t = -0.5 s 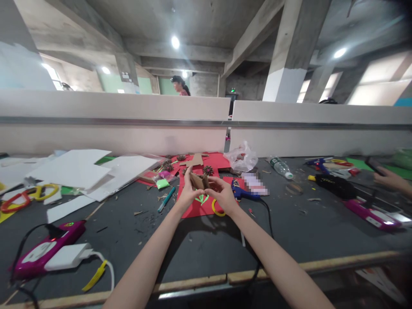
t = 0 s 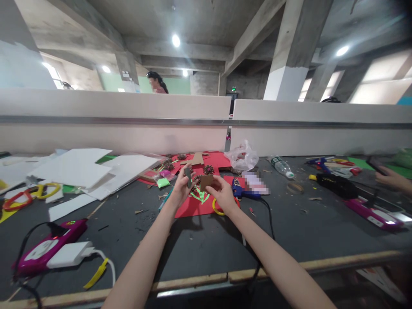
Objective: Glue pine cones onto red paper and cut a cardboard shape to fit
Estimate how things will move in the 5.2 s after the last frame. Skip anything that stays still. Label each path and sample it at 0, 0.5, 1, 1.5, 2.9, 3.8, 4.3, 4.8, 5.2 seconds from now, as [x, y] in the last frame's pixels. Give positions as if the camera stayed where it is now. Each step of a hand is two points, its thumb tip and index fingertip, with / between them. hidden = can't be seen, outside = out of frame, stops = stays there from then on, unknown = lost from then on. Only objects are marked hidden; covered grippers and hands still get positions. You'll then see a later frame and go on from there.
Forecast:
brown cardboard piece: [188, 174] [194, 179] [196, 180] [199, 181] [195, 184] [194, 204] stops
brown cardboard piece: [207, 183] [205, 183] [206, 182] [206, 183] [213, 183] [212, 185] [209, 186] [207, 188] [166, 168]
left hand: [190, 177]/[193, 164] [200, 184]/[198, 172] [200, 185]/[198, 174] [202, 186]/[199, 176] [200, 192]/[195, 178] [207, 199]/[204, 184] [210, 191]/[209, 188] [205, 193]/[208, 192] [173, 171]/[170, 173]
right hand: [206, 187]/[208, 177] [204, 189]/[208, 177] [205, 189]/[208, 174] [205, 189]/[208, 175] [212, 184]/[215, 180] [215, 184]/[220, 181] [212, 189]/[216, 186] [210, 192]/[209, 189] [199, 192]/[195, 190]

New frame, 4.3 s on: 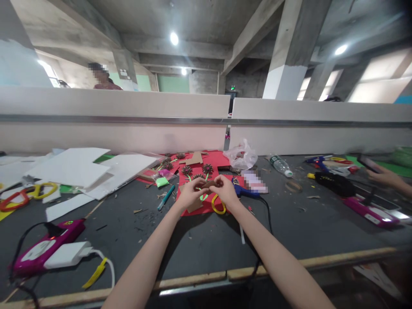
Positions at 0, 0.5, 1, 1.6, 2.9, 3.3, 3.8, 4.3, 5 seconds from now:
brown cardboard piece: [207, 185] [205, 187] [165, 168] [127, 170] [200, 174] hidden hidden hidden hidden
teal pen-like craft tool: [166, 197] [166, 197] hidden hidden [221, 184] [217, 188] [215, 185] stops
left hand: [209, 190]/[208, 187] [204, 192]/[207, 191] [172, 170]/[169, 172] [132, 172]/[128, 173] [208, 188]/[204, 177] [206, 195]/[210, 184] [208, 192]/[210, 183] [209, 191]/[211, 184] [207, 192]/[209, 187]
right hand: [211, 188]/[215, 184] [209, 191]/[208, 188] [198, 191]/[194, 189] [165, 188]/[160, 186] [213, 182]/[216, 184] [207, 188]/[210, 190] [208, 182]/[209, 188] [211, 180]/[211, 185] [212, 179]/[211, 186]

